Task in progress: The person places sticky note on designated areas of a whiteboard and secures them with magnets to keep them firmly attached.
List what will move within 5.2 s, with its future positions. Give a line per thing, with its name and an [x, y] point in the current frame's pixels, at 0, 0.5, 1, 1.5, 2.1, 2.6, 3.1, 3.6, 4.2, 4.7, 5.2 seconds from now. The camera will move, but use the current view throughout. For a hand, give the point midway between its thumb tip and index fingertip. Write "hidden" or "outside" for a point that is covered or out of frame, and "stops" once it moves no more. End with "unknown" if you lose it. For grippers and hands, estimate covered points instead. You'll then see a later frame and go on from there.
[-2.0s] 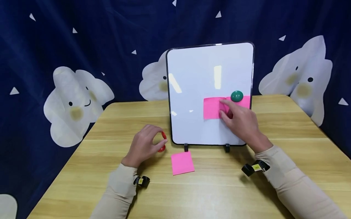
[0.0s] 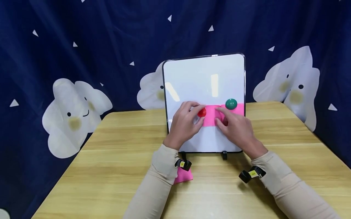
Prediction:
red round magnet: [202, 113] [208, 109] [211, 106] stops
left hand: [204, 112] [210, 110] [212, 106] [214, 105] [214, 106] [200, 113] [177, 130] [166, 138] [165, 151] [162, 155] [162, 157]
right hand: [216, 115] [216, 116] [217, 115] [216, 115] [217, 114] [217, 114] [214, 117] [198, 137] [184, 164] [184, 168] [186, 169]

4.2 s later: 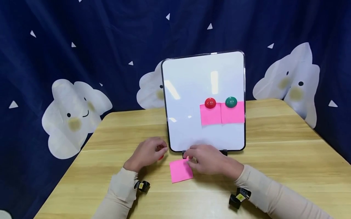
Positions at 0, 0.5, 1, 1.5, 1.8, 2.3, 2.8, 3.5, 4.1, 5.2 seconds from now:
left hand: [166, 150] [163, 154] [162, 156] stops
right hand: [185, 163] [184, 167] [187, 168] [189, 171] [189, 171] [190, 169] [188, 168] [189, 168] [189, 168] [189, 163]

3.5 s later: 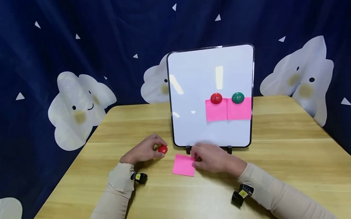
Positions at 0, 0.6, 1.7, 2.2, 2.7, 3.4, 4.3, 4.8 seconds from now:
pink sticky note: [184, 165] [184, 166] [185, 166] [183, 160] [184, 158] [185, 155] [187, 144] [187, 129]
right hand: [193, 164] [193, 164] [193, 159] [193, 156] [193, 153] [193, 149] [195, 136] [197, 122]

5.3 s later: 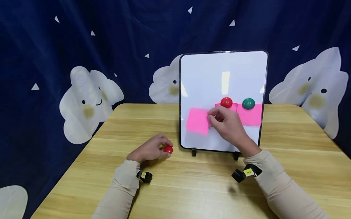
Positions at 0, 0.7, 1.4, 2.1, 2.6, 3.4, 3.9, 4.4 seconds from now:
red round magnet: [168, 150] [168, 150] [168, 149] [168, 149] [168, 149] [168, 146] [171, 134] [186, 119]
pink sticky note: [198, 121] [199, 114] [201, 114] stops
left hand: [170, 153] [170, 152] [170, 152] [170, 152] [171, 152] [171, 148] [174, 135] [188, 119]

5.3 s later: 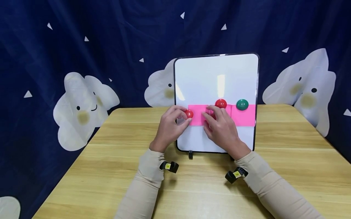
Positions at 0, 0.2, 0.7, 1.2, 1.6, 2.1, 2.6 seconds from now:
red round magnet: [188, 114] [191, 112] [197, 109] [196, 107] stops
left hand: [187, 120] [190, 119] [197, 115] [197, 112] [198, 112] [200, 108] [201, 108]

